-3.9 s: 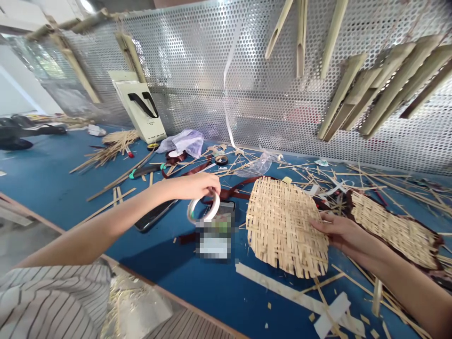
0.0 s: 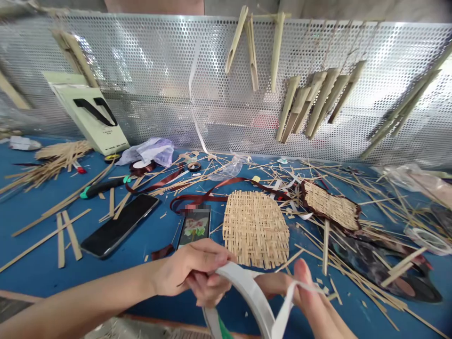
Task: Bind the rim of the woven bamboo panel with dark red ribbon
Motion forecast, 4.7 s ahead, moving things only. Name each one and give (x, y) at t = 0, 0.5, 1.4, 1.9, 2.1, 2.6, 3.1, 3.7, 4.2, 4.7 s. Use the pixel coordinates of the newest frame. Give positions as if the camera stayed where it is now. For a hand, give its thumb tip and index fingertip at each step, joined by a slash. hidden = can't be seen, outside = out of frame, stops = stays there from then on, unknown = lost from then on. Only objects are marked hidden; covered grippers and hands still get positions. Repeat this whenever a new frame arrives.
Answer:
white double-sided tape roll: (239, 306) (224, 338) (247, 327) (249, 307) (232, 309) (223, 283) (223, 242) (230, 231) (242, 221) (229, 221)
plain woven bamboo panel: (256, 229) (256, 229) (287, 181) (292, 180) (293, 181) (272, 218) (270, 228) stops
left hand: (230, 257)/(211, 283) (219, 274)/(196, 299) (237, 317)/(225, 301) (242, 282)/(239, 294) (245, 271)/(238, 288) (237, 241)/(237, 253) (234, 220)/(234, 230) (241, 213)/(239, 222) (250, 229)/(247, 245) (244, 239)/(231, 247)
right hand: (266, 318)/(287, 273) (276, 223)/(295, 202) (308, 191)/(306, 183) (310, 195)/(310, 187) (309, 196)/(309, 187) (287, 211)/(284, 204) (281, 199)/(287, 184) (254, 231)/(250, 228) (259, 217)/(253, 214) (267, 251)/(248, 242)

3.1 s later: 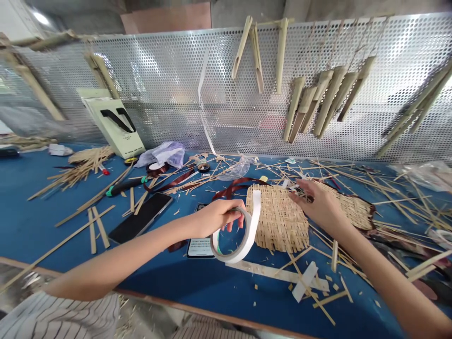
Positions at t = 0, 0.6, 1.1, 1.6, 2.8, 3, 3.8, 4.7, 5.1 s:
white double-sided tape roll: (232, 234) (238, 224) (249, 214) (236, 215) (266, 298) (258, 269) (254, 227) (216, 179) (207, 182)
left hand: (242, 214)/(241, 223) (249, 208)/(246, 217) (256, 221)/(254, 236) (251, 231)/(239, 239) (274, 325)/outside (262, 300)/(263, 317) (268, 254)/(262, 271) (219, 185)/(217, 198) (216, 187)/(218, 186)
right hand: (287, 196)/(293, 182) (261, 223)/(256, 220) (265, 210)/(259, 208) (272, 241)/(255, 233) unknown

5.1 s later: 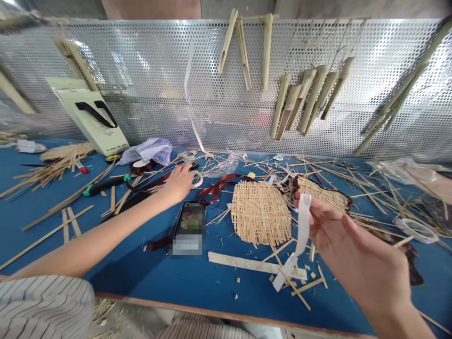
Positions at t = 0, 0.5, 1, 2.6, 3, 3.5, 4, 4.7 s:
strip of white tape: (303, 226) (249, 279) (230, 264) (214, 219) (229, 246) (250, 181) (267, 131) (216, 122)
dark red ribbon: (215, 189) (215, 189) (215, 189) (215, 189) (215, 189) (215, 189) (216, 177) (188, 148)
left hand: (201, 185)/(204, 183) (261, 291)/(261, 307) (234, 292)/(243, 292) (220, 219)/(237, 211) (232, 250)/(229, 191) (211, 189)/(203, 170) (219, 175)/(219, 170) (184, 147)/(189, 148)
right hand: (340, 218)/(313, 203) (292, 264)/(273, 252) (306, 233)/(317, 245) (312, 154)/(315, 151) (230, 266)/(229, 231) unknown

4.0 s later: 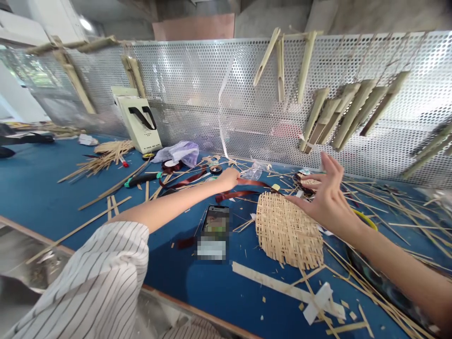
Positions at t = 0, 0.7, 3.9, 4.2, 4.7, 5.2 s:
strip of white tape: (311, 145) (255, 131) (253, 194) (251, 202) (251, 207) (248, 207)
dark red ribbon: (242, 184) (224, 153) (175, 199) (177, 200) stops
left hand: (245, 182)/(244, 177) (222, 152)/(225, 153) (248, 205)/(261, 185) (246, 211)/(265, 185) (244, 213)/(267, 186) (248, 212)/(268, 186)
right hand: (289, 197)/(326, 154) (248, 155)/(263, 127) (264, 187)/(264, 181) (257, 194)/(260, 190) (258, 197)/(259, 197) (256, 195)/(259, 195)

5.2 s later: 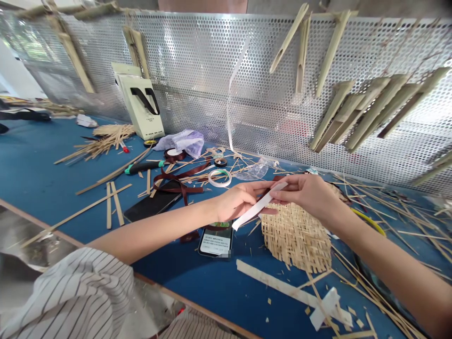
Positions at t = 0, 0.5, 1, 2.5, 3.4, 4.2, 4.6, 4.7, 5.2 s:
strip of white tape: (259, 205) (262, 206) (261, 217) (258, 242) (239, 238) (242, 230) (242, 239) (241, 240) (241, 235)
dark red ribbon: (184, 190) (186, 190) (189, 191) (199, 201) (196, 197) (197, 198) (197, 201) (197, 201) (197, 205)
left hand: (259, 210)/(283, 184) (270, 209)/(284, 186) (277, 218)/(292, 193) (267, 251)/(287, 230) (263, 224)/(266, 226) (257, 209)/(261, 215) (257, 211)/(263, 221) (257, 211)/(260, 221) (252, 205)/(256, 216)
right hand: (269, 194)/(272, 193) (270, 193)/(272, 194) (288, 202)/(276, 199) (281, 190)/(285, 190) (275, 185)/(277, 186) (263, 207)/(264, 209) (266, 220)/(259, 223) (265, 225)/(258, 227) (264, 260)/(248, 254)

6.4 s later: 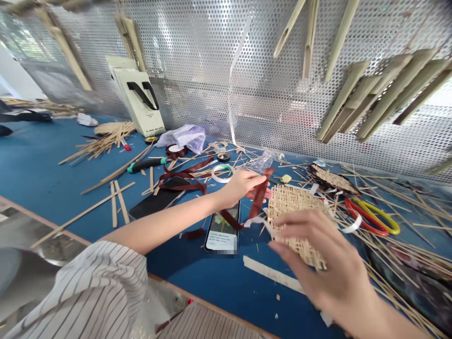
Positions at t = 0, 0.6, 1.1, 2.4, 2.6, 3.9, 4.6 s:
strip of white tape: (261, 223) (262, 208) (270, 201) (274, 215) (285, 210) (248, 201) (276, 196)
dark red ribbon: (230, 219) (209, 196) (205, 192) (208, 197) (205, 195) stops
left hand: (267, 177)/(269, 186) (278, 187)/(277, 200) (275, 185)/(288, 199) (286, 212)/(287, 220) (283, 208)/(283, 212) (288, 218)/(290, 221) (272, 192)/(274, 197)
right hand: (278, 237)/(278, 232) (275, 197)/(276, 198) (287, 189)/(292, 188) (298, 208)/(298, 200) (303, 212)/(298, 206) (294, 223)/(294, 206) (302, 214)/(298, 202)

